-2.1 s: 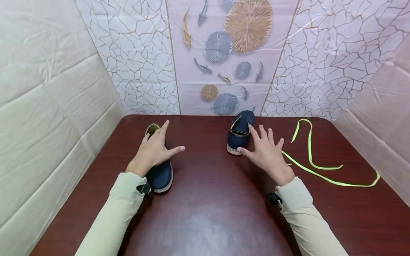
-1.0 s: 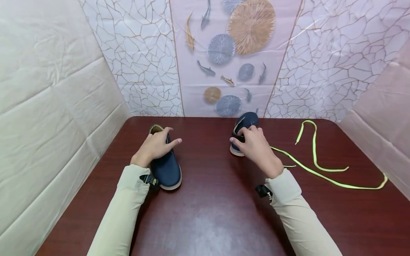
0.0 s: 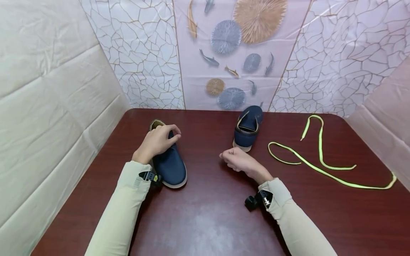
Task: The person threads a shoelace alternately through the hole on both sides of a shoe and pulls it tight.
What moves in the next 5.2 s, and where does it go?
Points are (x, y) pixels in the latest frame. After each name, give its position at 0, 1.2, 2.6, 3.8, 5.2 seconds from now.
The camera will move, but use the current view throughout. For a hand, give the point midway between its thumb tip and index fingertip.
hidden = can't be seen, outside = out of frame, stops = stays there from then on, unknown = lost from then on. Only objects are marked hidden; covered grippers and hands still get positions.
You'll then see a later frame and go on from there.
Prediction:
navy blue shoe: (167, 156) (170, 158) (193, 162) (214, 161) (225, 157)
left hand: (185, 135) (176, 139) (197, 154) (219, 149) (231, 160)
right hand: (231, 158) (234, 159) (221, 164) (241, 157) (270, 145)

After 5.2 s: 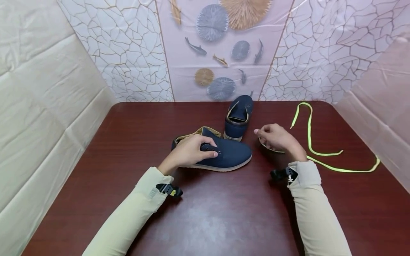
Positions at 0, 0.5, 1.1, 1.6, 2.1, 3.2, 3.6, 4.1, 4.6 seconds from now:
navy blue shoe: (213, 151) (213, 151) (213, 151) (213, 152) (211, 150) (205, 152) (202, 152) stops
neon yellow-green shoelace: (311, 159) (311, 159) (307, 156) (306, 156) (311, 159) (301, 161) (301, 162) (296, 165) (295, 164)
left hand: (222, 153) (220, 152) (221, 152) (221, 149) (218, 148) (213, 150) (209, 149) stops
right hand: (260, 136) (284, 147) (291, 150) (267, 142) (254, 140) (227, 153) (224, 151) stops

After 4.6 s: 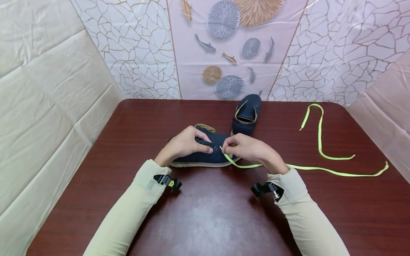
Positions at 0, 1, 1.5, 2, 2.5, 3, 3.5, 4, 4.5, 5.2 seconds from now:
neon yellow-green shoelace: (307, 168) (303, 169) (301, 169) (300, 169) (299, 170) (295, 172) (281, 175) (280, 175) stops
left hand: (217, 148) (216, 152) (216, 156) (215, 159) (214, 161) (214, 162) (214, 157) (213, 145) (212, 141) (214, 132)
right hand: (228, 152) (224, 154) (222, 155) (224, 155) (220, 157) (220, 152) (223, 135) (224, 132) (222, 131) (223, 126)

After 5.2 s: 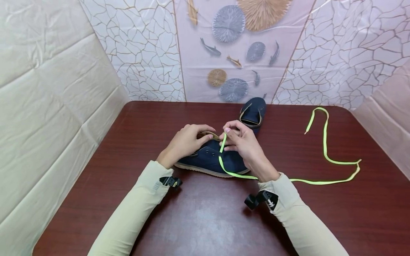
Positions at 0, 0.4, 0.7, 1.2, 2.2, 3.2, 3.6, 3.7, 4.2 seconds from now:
navy blue shoe: (212, 157) (213, 159) (218, 165) (218, 166) (213, 162) stops
neon yellow-green shoelace: (282, 179) (262, 184) (254, 183) (230, 183) (229, 174) stops
left hand: (218, 134) (220, 142) (224, 148) (224, 150) (219, 144) stops
right hand: (228, 128) (237, 118) (249, 110) (292, 91) (232, 139) (226, 150) (227, 149) stops

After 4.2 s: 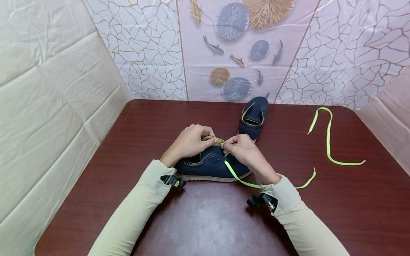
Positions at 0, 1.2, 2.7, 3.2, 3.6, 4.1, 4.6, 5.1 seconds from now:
left hand: (220, 140) (222, 139) (204, 111) (198, 104) (194, 101) (190, 96) (188, 94) (186, 92)

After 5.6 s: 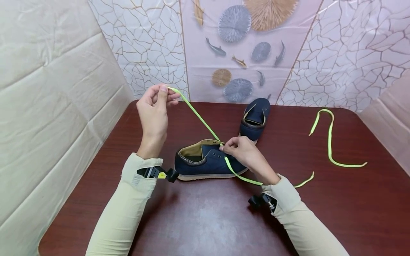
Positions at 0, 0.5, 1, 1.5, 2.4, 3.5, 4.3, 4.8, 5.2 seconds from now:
left hand: (173, 87) (162, 83) (165, 83) (180, 89) (226, 119) (231, 138) (220, 148) (212, 157) (212, 156)
right hand: (226, 149) (227, 150) (227, 150) (229, 145) (229, 125) (231, 137) (230, 134) (229, 137) (229, 148)

